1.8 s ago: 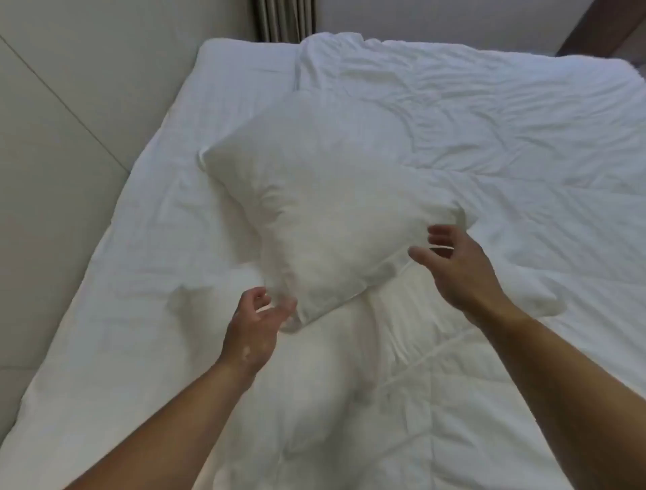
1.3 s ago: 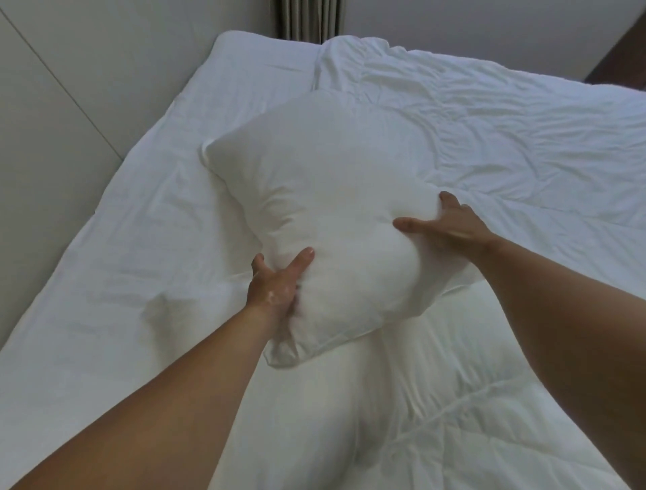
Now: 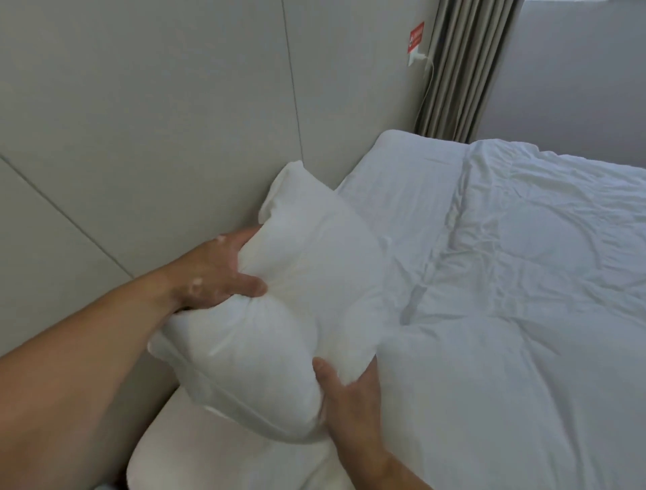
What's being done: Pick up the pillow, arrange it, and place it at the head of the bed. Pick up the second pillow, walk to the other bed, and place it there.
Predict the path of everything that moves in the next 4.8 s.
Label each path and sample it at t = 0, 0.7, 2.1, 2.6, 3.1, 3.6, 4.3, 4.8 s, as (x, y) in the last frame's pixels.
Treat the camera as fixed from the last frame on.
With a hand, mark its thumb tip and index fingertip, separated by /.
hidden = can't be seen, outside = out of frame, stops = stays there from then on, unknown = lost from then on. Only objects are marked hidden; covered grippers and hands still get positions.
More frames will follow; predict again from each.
white pillow: (291, 308) (246, 325) (229, 356) (228, 341) (229, 340) (223, 357) (273, 318) (273, 318)
left hand: (271, 293)/(282, 235) (175, 369)/(180, 318) (119, 392)/(91, 382) (117, 395)/(82, 374) (114, 380)/(81, 382) (117, 403)/(71, 385) (253, 443)/(228, 401) (413, 457)/(397, 415)
right hand: (313, 366)/(348, 335) (238, 425)/(256, 398) (229, 293)/(220, 283) (265, 258)/(232, 236) (242, 239)/(234, 229) (250, 256)/(235, 240) (400, 412)/(408, 372) outside

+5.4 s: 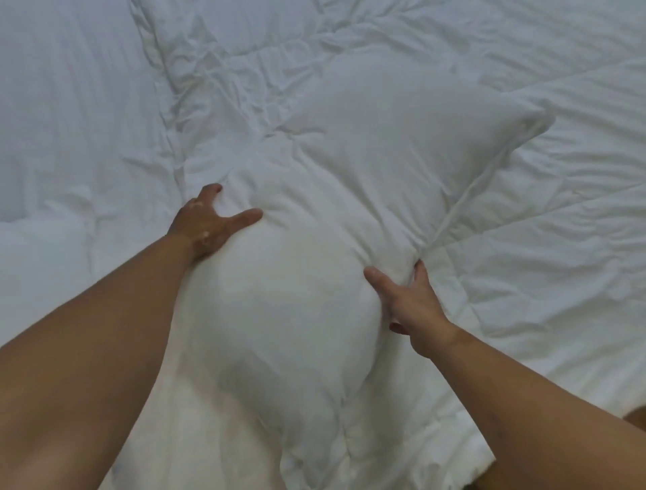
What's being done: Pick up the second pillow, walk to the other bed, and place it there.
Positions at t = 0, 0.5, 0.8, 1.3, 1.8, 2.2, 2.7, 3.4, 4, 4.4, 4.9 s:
white pillow: (338, 227) (356, 254) (440, 329) outside hidden hidden hidden hidden hidden outside outside
left hand: (260, 209)/(219, 188) (293, 247)/(264, 207) (361, 345)/(305, 286) outside/(430, 437) unknown
right hand: (367, 266)/(400, 250) (392, 265)/(409, 248) (480, 297)/(496, 266) outside outside outside outside outside outside outside outside

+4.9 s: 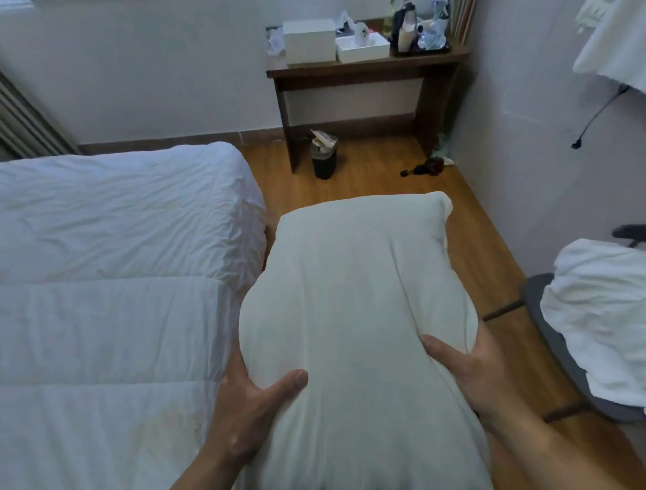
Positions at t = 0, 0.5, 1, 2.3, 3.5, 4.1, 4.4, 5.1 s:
white pillow: (361, 343) (301, 161) (280, 81) (183, 22) (19, 30) outside outside outside
left hand: (304, 382)/(265, 321) (264, 176)/(243, 161) (258, 87)/(235, 88) (175, 22)/(156, 38) (19, 32)/outside outside outside outside
right hand: (423, 345)/(441, 298) (335, 154)/(353, 140) (304, 72)/(313, 65) (195, 17)/(192, 9) (30, 28)/(20, 23) outside outside outside

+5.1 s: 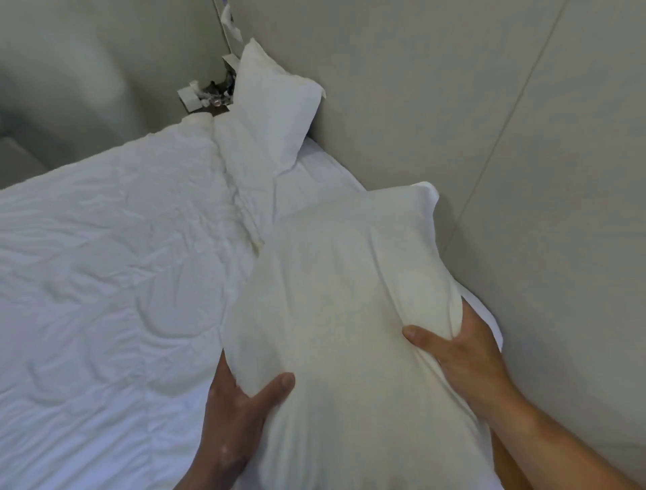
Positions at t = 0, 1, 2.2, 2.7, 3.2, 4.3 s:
white pillow: (348, 338) (348, 263) (372, 272) (379, 233) (391, 222) (385, 219)
left hand: (291, 386)/(257, 335) (351, 318)/(334, 330) (365, 230)/(367, 219) (380, 182)/(378, 175) (382, 162)/(401, 153) (384, 147)/(390, 141)
right hand: (405, 329)/(426, 294) (382, 266)/(388, 236) (421, 301)/(434, 294) (450, 243)/(462, 244) (459, 227)/(485, 213) (463, 223)/(481, 218)

